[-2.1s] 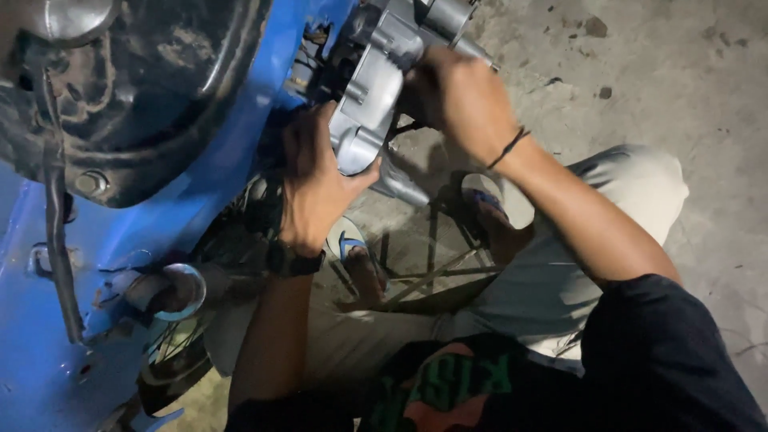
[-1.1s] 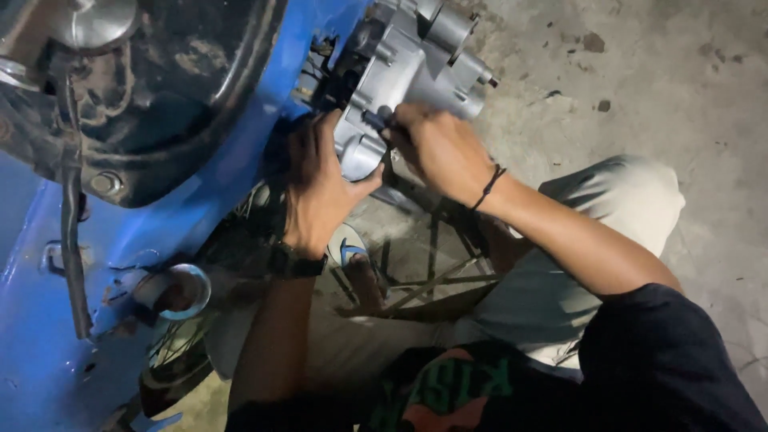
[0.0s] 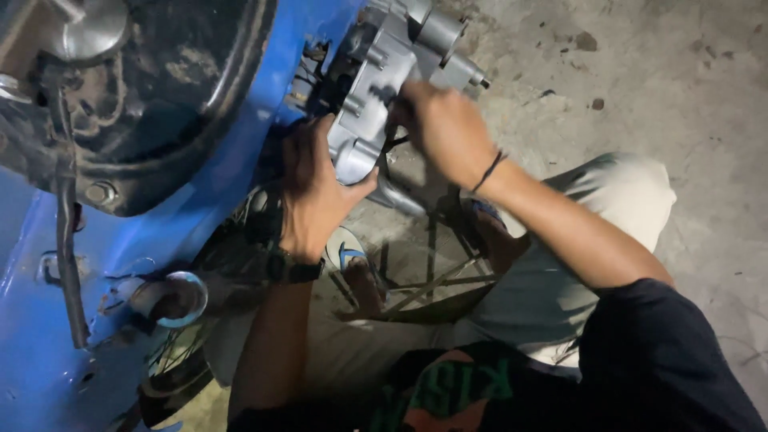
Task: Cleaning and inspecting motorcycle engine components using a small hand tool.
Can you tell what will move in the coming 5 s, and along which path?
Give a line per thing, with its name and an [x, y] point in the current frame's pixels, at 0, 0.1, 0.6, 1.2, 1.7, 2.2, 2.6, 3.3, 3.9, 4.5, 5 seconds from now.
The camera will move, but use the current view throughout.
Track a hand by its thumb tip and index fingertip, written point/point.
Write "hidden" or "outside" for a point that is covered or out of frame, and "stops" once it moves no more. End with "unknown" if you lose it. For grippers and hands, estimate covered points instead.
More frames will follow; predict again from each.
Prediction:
small black hand brush: [386, 96] [375, 107] [398, 63] [381, 99] [395, 70] [374, 115] [388, 96] [388, 78] [400, 65] [395, 95] [409, 70]
left hand: [371, 172]/[332, 114] [370, 173]/[333, 114] [371, 170]/[332, 114] [373, 167]/[335, 116] [374, 170]/[333, 111] [373, 170]/[331, 112] [406, 159]/[362, 91] [384, 55]/outside [389, 142]/[364, 88] [383, 156]/[348, 101] [383, 162]/[348, 103]
right hand: [403, 106]/[413, 96] [395, 120]/[402, 110] [409, 91]/[417, 80] [406, 102]/[398, 95] [407, 94]/[418, 85] [397, 125]/[400, 116] [403, 110]/[411, 100] [403, 101]/[406, 93] [427, 86]/[416, 81] [413, 123]/[412, 109] [421, 97]/[428, 88]

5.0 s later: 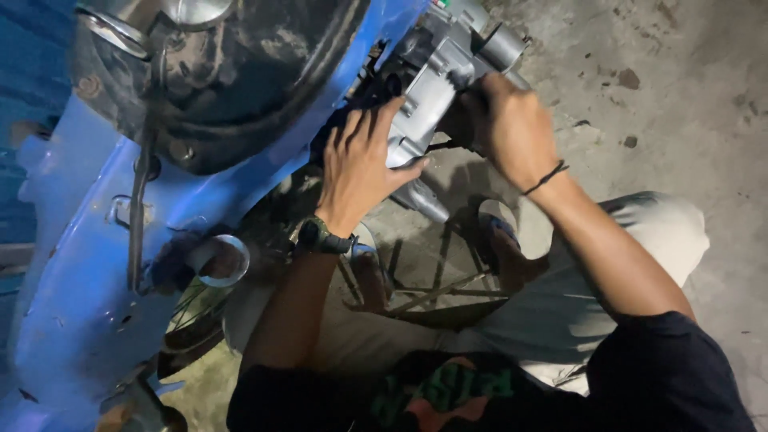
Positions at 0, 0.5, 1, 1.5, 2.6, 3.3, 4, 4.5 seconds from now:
small black hand brush: [463, 82] [432, 122] [449, 103] [455, 91] [450, 96] [442, 108] [429, 126] [458, 98]
right hand: [470, 108]/[477, 101] [452, 133]/[455, 128] [461, 118]/[463, 115] [464, 116]/[468, 111] [452, 116]/[466, 110] [455, 128]/[455, 120] [449, 139]/[455, 127] [473, 118]/[469, 111]

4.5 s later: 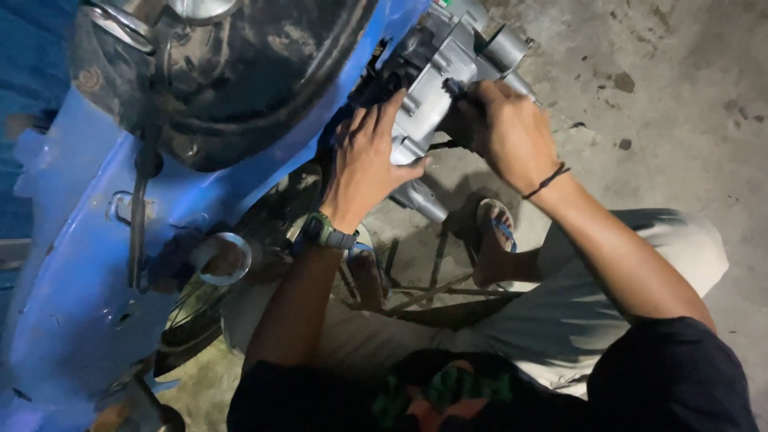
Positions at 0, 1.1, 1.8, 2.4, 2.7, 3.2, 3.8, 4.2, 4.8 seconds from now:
small black hand brush: [458, 90] [459, 75] [434, 106] [428, 121] [456, 124] [438, 117] [440, 117] [426, 133] [460, 90]
right hand: [474, 110]/[470, 103] [471, 100]/[482, 86] [458, 119]/[461, 105] [458, 131]/[456, 121] [466, 132]/[463, 116] [459, 134]/[457, 125] [461, 129]/[459, 120] [455, 136]/[450, 134] [467, 114]/[473, 104]

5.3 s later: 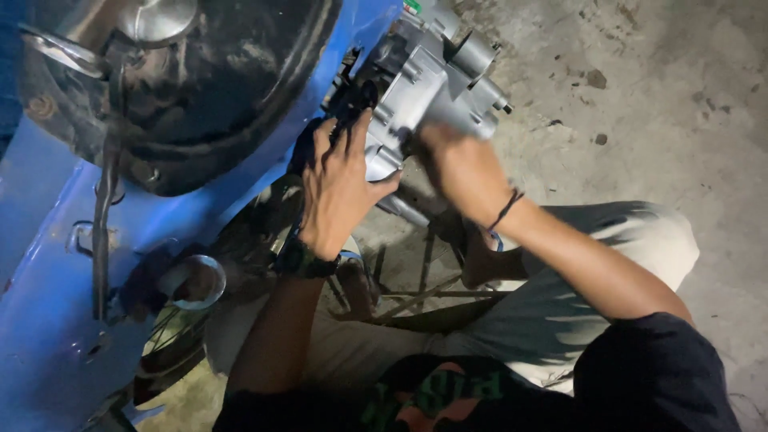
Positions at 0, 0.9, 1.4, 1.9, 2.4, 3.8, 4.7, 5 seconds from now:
small black hand brush: [409, 137] [412, 120] [431, 88] [414, 124] [398, 142] [427, 98] [405, 138] [423, 106]
right hand: [432, 141]/[430, 132] [434, 135]/[432, 127] [441, 115]/[447, 103] [429, 138]/[432, 131] [424, 155]/[425, 143] [434, 122]/[444, 115] [428, 149]/[424, 131] [433, 129]/[441, 119]

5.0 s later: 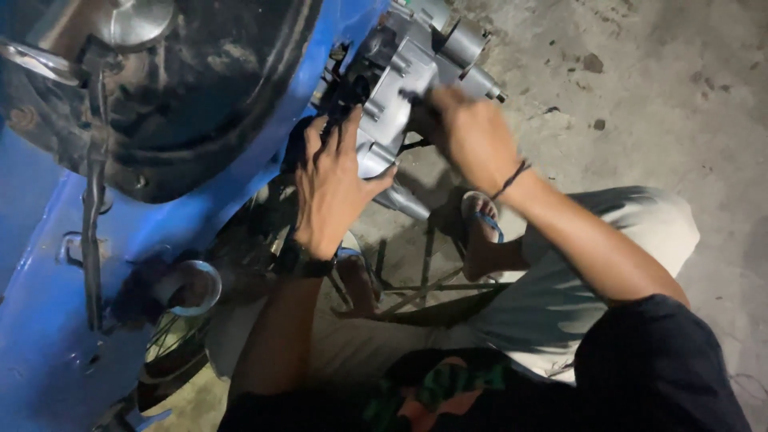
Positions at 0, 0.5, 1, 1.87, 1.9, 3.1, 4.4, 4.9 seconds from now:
small black hand brush: [414, 98] [418, 134] [407, 94] [395, 131] [399, 119] [424, 88] [411, 100] [391, 133]
left hand: [390, 174]/[357, 109] [429, 164]/[401, 100] unknown
right hand: [426, 121]/[434, 111] [430, 147]/[413, 117] [418, 121]/[429, 114] [427, 143]/[415, 124] [426, 135]/[419, 119] [435, 105]/[436, 96] [436, 112]/[429, 106] [429, 132]/[413, 124]

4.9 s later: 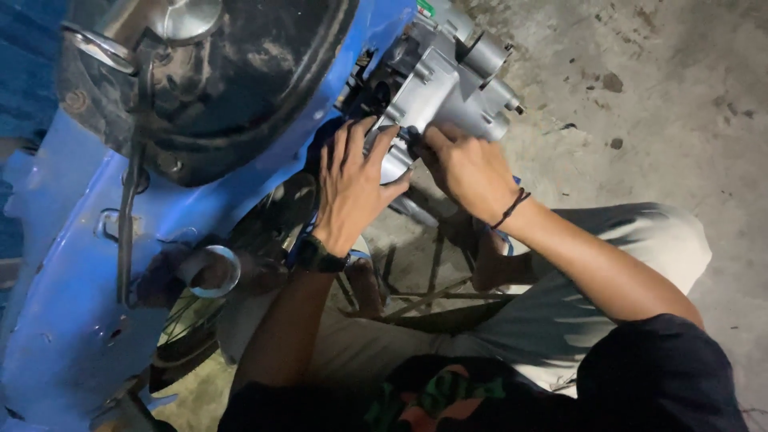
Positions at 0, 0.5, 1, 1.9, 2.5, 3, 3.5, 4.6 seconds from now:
small black hand brush: [410, 136] [415, 122] [439, 97] [446, 85] [413, 139] [415, 137] [433, 104] [409, 134]
left hand: [408, 166]/[396, 129] [407, 167]/[388, 120] [407, 168]/[384, 112] stops
right hand: [448, 137]/[433, 129] [440, 133]/[434, 129] [448, 117]/[451, 110] [456, 105]/[469, 92] [444, 144]/[437, 133] [440, 143]/[439, 137] [451, 121]/[452, 117] [443, 138]/[432, 131]

